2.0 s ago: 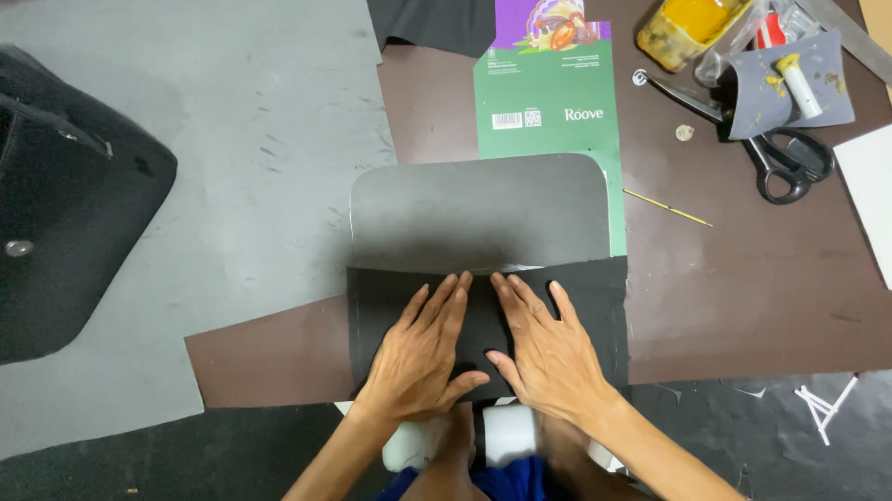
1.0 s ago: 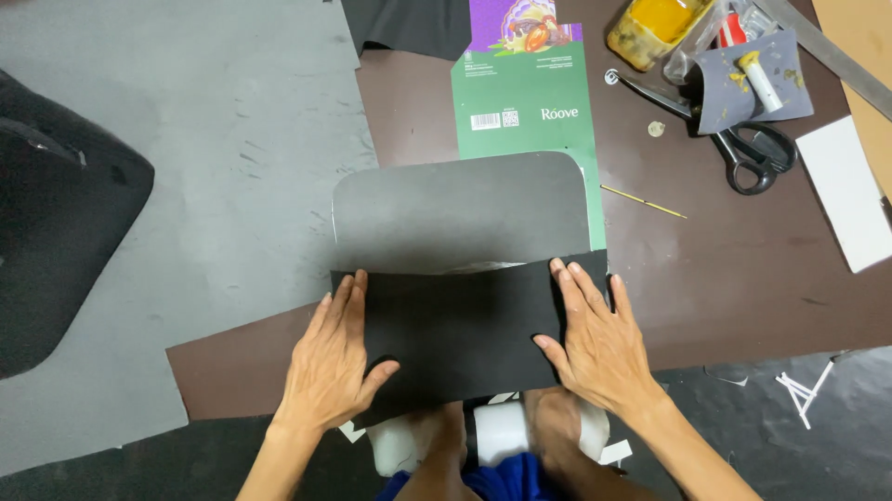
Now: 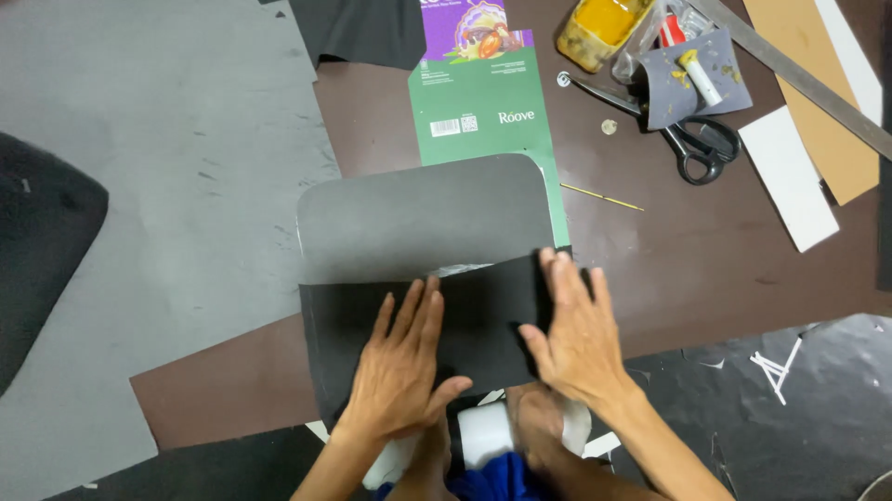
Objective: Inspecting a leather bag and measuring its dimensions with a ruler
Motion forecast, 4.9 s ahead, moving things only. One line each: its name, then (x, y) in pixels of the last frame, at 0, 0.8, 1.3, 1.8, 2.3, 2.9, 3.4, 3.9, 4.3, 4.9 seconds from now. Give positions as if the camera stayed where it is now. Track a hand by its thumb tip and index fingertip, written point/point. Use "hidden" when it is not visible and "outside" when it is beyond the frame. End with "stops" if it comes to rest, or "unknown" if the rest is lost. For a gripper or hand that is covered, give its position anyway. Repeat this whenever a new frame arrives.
gray panel with attached black fabric: (436, 278) (436, 278) (436, 278) (436, 278) (436, 278) (436, 278) (436, 278) (446, 286) (458, 299) (461, 232)
left hand: (474, 379)/(440, 295) (453, 371)/(417, 291) (387, 370)/(352, 291) (411, 366)/(372, 297) (400, 363)/(362, 302) (381, 360)/(344, 300) (371, 346)/(334, 297) (403, 235)/(387, 161) (389, 230)/(403, 203) (185, 280)/(213, 197)
right hand: (523, 327)/(555, 262) (486, 329)/(490, 274) (448, 341)/(445, 286) (384, 361)/(372, 303) (391, 359)/(381, 301) (510, 324)/(529, 272) (564, 320)/(587, 266) (643, 290)/(656, 256) (640, 291)/(647, 258) (590, 295)/(592, 255)

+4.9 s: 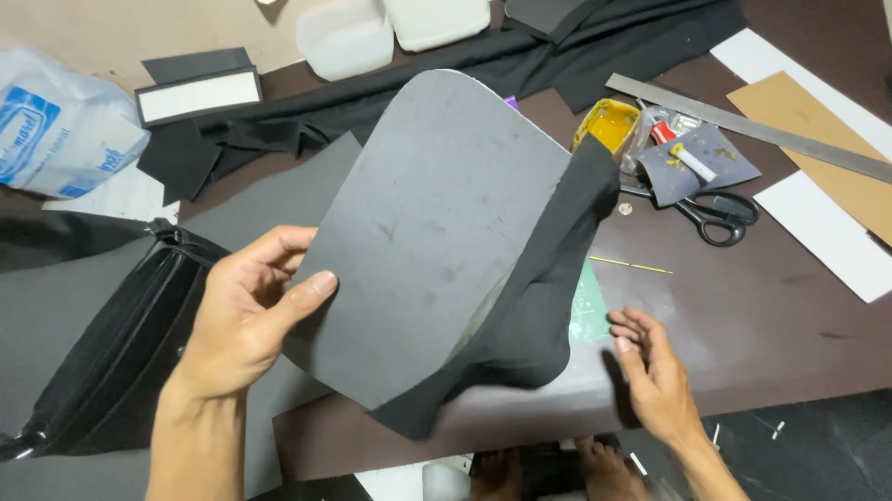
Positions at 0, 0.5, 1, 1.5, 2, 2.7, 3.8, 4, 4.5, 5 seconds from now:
gray panel with attached black fabric: (449, 253) (472, 312) (521, 344) (469, 337) (468, 339) (470, 333) (468, 335) (468, 335) (467, 339) (472, 341)
left hand: (330, 281)/(343, 250) (383, 326)/(388, 297) (437, 373)/(412, 343) (431, 335)/(439, 319) (438, 376)/(430, 341) (466, 410)/(479, 408) (503, 382)/(490, 324) (460, 348)/(436, 316) (435, 373)/(410, 356) (448, 437)/(429, 453)
right hand: (623, 342)/(625, 311) (630, 316)/(565, 314) (584, 340)/(588, 315) (481, 453)/(458, 407) (561, 355)/(559, 339) (564, 357)/(563, 342) (561, 352)/(560, 336) (562, 355)/(562, 339) (545, 450)/(571, 466) (552, 447)/(555, 462)

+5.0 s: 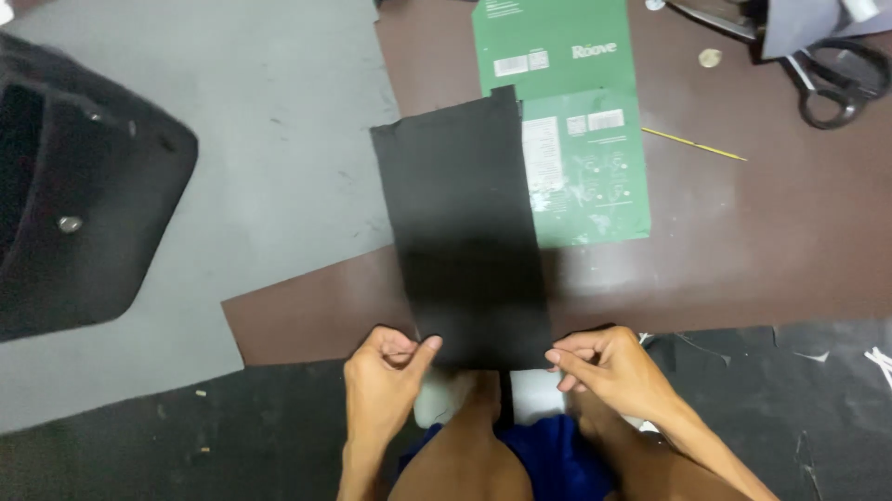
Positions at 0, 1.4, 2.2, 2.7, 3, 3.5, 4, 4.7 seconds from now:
gray panel with attached black fabric: (466, 231) (467, 235) (466, 235) (465, 239) (465, 239) (469, 235) (468, 231) (484, 245)
left hand: (432, 341)/(410, 356) (499, 128)/(500, 107) (505, 127)/(518, 100) (520, 145)/(512, 97) (503, 140)/(513, 103) (470, 165)/(463, 111) (423, 355)/(396, 378) (414, 244)/(385, 218)
right hand: (550, 355)/(548, 367) (542, 351)/(548, 369) (540, 350)/(548, 371) (545, 351)/(543, 362) (541, 351)/(539, 367) (542, 353)/(541, 366) (544, 351)/(541, 362) (608, 358)/(612, 355)

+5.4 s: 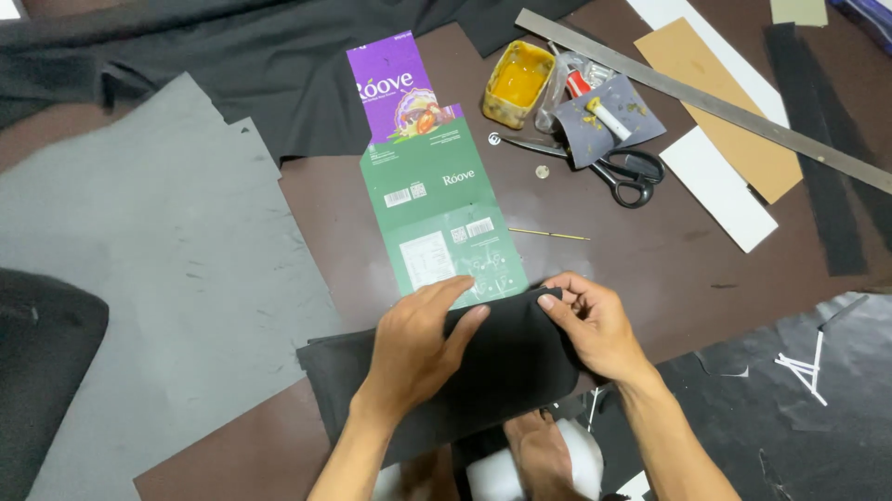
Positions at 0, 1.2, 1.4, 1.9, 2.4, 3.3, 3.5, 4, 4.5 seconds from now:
gray panel with attached black fabric: (446, 373) (462, 374) (461, 375) (460, 371) (441, 341) stops
left hand: (483, 311)/(471, 284) (526, 305)/(531, 297) (536, 303)/(540, 299) (536, 301)/(535, 296) (491, 248)/(488, 243) (482, 245)/(481, 239) (483, 245)/(479, 239) (377, 330)/(374, 314) (348, 422)/(315, 383)
right hand: (547, 298)/(539, 296) (555, 304)/(545, 308) (556, 303)/(545, 308) (562, 304)/(547, 307) (560, 333)/(563, 318) (570, 351)/(539, 343) (572, 353)/(540, 346) (572, 346)/(536, 343) (571, 344)/(544, 346)

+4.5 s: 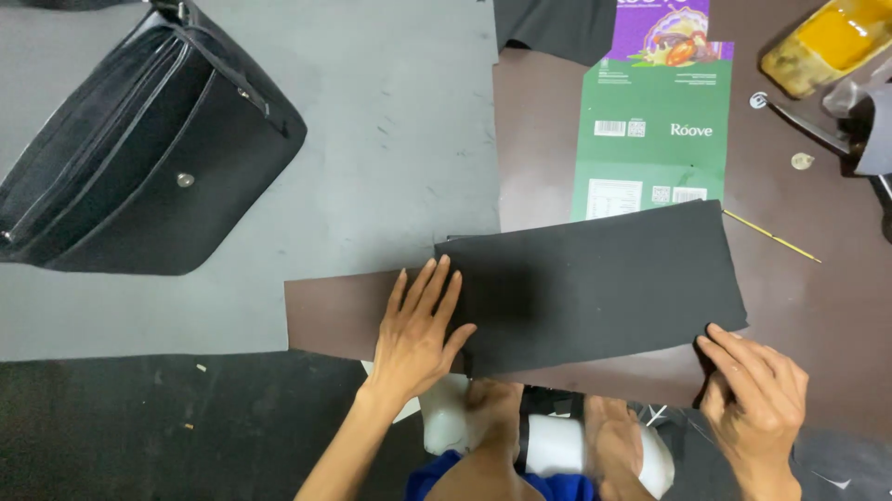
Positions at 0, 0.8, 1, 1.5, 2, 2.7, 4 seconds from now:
gray panel with attached black fabric: (592, 288) (592, 276) (594, 265) (584, 215) (590, 190) (590, 190) (573, 239)
left hand: (472, 322)/(459, 274) (520, 357)/(521, 350) (518, 324)/(518, 326) (448, 100)/(444, 77) (592, 315)/(576, 228) (485, 290)/(453, 229) (552, 342)/(517, 254)
right hand: (735, 356)/(702, 344) (768, 336)/(764, 317) (776, 339)/(765, 319) (768, 333)/(760, 314) (569, 275)/(582, 220) (680, 264)/(713, 218) (654, 332)/(655, 334)

